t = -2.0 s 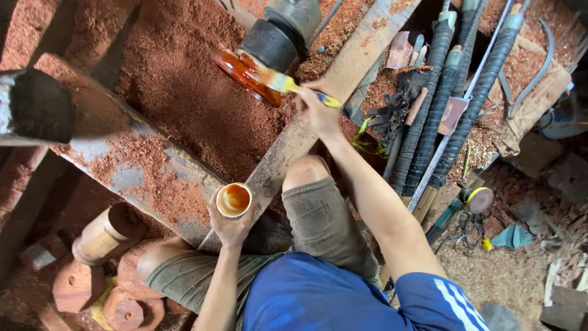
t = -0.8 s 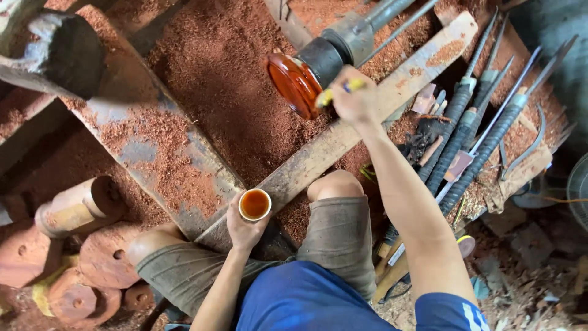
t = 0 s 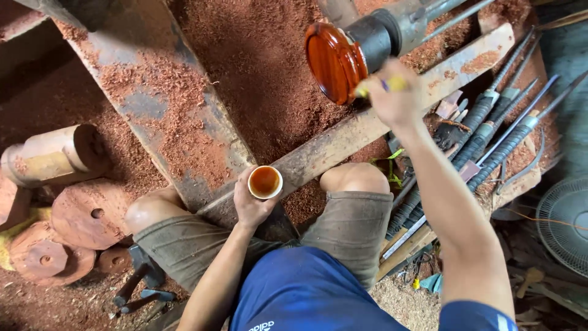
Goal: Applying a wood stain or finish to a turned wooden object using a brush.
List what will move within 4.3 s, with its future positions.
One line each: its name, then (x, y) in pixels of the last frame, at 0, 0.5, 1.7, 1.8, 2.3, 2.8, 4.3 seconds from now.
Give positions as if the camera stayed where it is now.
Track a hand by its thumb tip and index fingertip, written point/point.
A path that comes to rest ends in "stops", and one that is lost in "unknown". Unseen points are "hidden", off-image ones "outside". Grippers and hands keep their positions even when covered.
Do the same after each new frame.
yellow and blue paintbrush: (377, 86) (363, 19) (350, 18) (343, 9) (380, 142) (392, 107) (391, 114)
white plastic cup of stain: (265, 183) (265, 190) (265, 189) (263, 188) (271, 185) (258, 190) (276, 195)
left hand: (279, 189)/(254, 168) (281, 196)/(255, 175) (280, 195)/(255, 174) (279, 195)/(254, 173) (284, 192)/(263, 170) (273, 197)/(251, 175) (288, 205)/(268, 178)
right hand: (373, 73)/(377, 80) (358, 11)/(365, 19) (347, 19)/(353, 32) (344, 11)/(346, 22) (383, 134)/(385, 138) (403, 108)/(397, 112) (383, 114)/(383, 111)

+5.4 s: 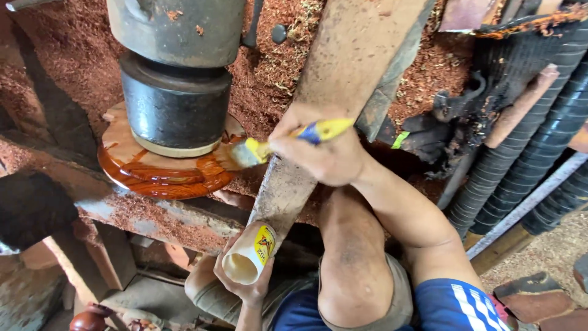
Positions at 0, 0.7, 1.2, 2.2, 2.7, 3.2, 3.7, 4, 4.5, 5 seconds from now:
yellow and blue paintbrush: (287, 141) (278, 131) (250, 150) (209, 208) (193, 232) (177, 138) (197, 135) (195, 126) (152, 170) (137, 166)
white plastic cup of stain: (249, 255) (247, 252) (243, 249) (213, 280) (138, 233) (136, 236) (132, 236) (128, 239) (130, 242) (136, 238)
left hand: (271, 255)/(224, 248) (269, 253)/(223, 245) (266, 252)/(221, 243) (235, 281)/(189, 274) (158, 231)/(119, 235) (163, 234)/(117, 234) (159, 233)/(114, 234) (156, 237)/(110, 237) (154, 242)/(113, 240) (157, 239)/(115, 235)
right hand: (276, 143)/(275, 143) (272, 129)/(274, 128) (254, 150)/(252, 147) (93, 158)/(110, 164) (189, 229)/(192, 229) (185, 143)/(187, 143) (204, 147)/(202, 133) (201, 137)/(201, 125) (168, 176)/(164, 177) (150, 173)/(153, 174)

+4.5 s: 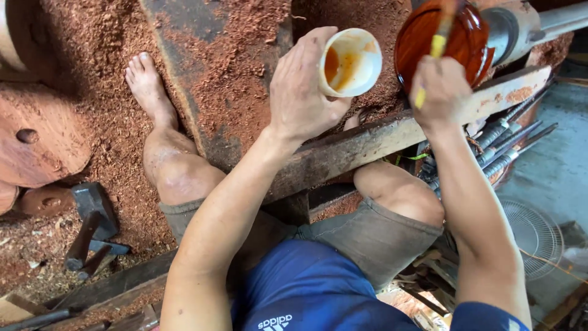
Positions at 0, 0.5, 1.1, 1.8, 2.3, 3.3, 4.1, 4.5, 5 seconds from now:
yellow and blue paintbrush: (434, 55) (448, 46) (513, 66) (552, 36) (563, 61) (514, 27) (498, 138) outside (515, 63)
white plastic cup of stain: (349, 63) (347, 65) (342, 62) (328, 63) (324, 64) (321, 68) (334, 66) (340, 69) (344, 65)
left hand: (343, 89)/(331, 31) (350, 91)/(336, 30) (353, 88)/(339, 31) (342, 87)/(325, 36) (336, 88)/(320, 35) (333, 89)/(321, 36) (345, 87)/(332, 36) (348, 89)/(339, 34) (354, 84)/(345, 31)
right hand: (422, 68)/(423, 66) (438, 57)/(441, 62) (519, 63)/(513, 73) (558, 32)/(545, 39) (558, 66)/(553, 63) (498, 33)/(508, 26) (493, 122)/(499, 127) outside (507, 53)/(510, 59)

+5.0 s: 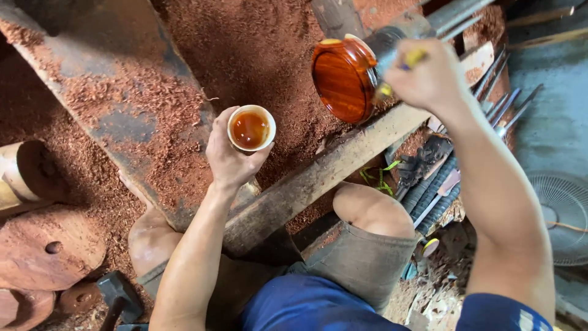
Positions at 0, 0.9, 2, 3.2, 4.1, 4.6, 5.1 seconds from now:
yellow and blue paintbrush: (399, 72) (360, 21) (444, 143) (441, 154) (440, 117) (445, 121) (463, 132)
white plastic cup of stain: (251, 129) (246, 128) (274, 161) (370, 154) (326, 154) (313, 159) (306, 165)
left hand: (269, 138)/(238, 108) (266, 141)/(233, 109) (287, 167)/(269, 138) (370, 170)/(378, 137) (329, 168)/(324, 134) (319, 171)/(306, 137) (312, 177)/(301, 144)
right hand: (388, 67)/(393, 71) (374, 11)/(372, 26) (442, 138)/(448, 138) (436, 158)/(441, 151) (435, 121)/(442, 115) (444, 129)/(449, 122) (461, 128)/(463, 127)

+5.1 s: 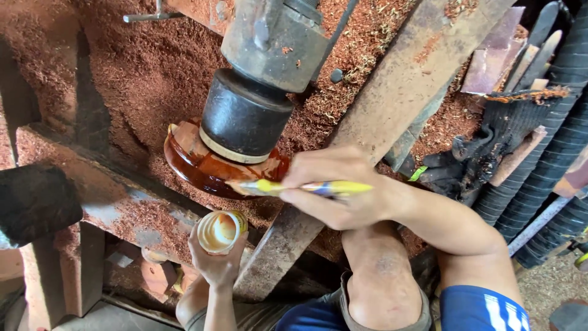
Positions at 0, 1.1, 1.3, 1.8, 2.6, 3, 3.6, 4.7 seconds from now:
yellow and blue paintbrush: (299, 188) (304, 214) (292, 212) (274, 195) (255, 186) (238, 186) (299, 165) (227, 42)
white plastic cup of stain: (221, 232) (227, 233) (227, 232) (229, 232) (226, 233) (230, 233) (234, 237) (241, 236)
round turned wooden piece: (221, 165) (221, 165) (221, 165) (221, 165) (221, 165) (221, 165) (221, 165) (262, 107)
left hand: (242, 232)/(202, 221) (246, 234)/(209, 223) (247, 233)/(209, 222) (250, 232)/(214, 219) (244, 233)/(208, 221) (251, 233)/(212, 223) (254, 239)/(216, 226) (260, 240)/(225, 228)
right hand: (285, 187)/(287, 185) (296, 214)/(302, 214) (286, 212)/(293, 210) (256, 197)/(260, 196) (240, 188)/(246, 186) (221, 182)/(220, 177) (298, 158)/(302, 161) (219, 54)/(216, 44)

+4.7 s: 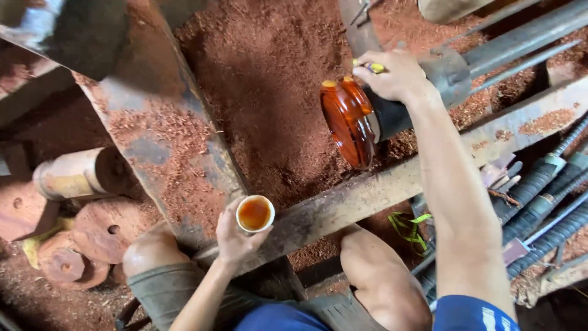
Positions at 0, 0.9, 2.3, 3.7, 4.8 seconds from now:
yellow and blue paintbrush: (369, 66) (381, 177) (389, 195) (363, 170) (290, 224)
white plastic cup of stain: (254, 214) (261, 214) (251, 211) (257, 181) (295, 186)
left hand: (269, 227)/(244, 199) (273, 226)/(252, 195) (266, 223)/(245, 193) (271, 194)/(242, 160) (298, 198)/(276, 160)
right hand: (356, 68)/(356, 60) (389, 180)/(386, 180) (388, 189)/(390, 189) (344, 160)/(351, 163) (286, 229)/(286, 224)

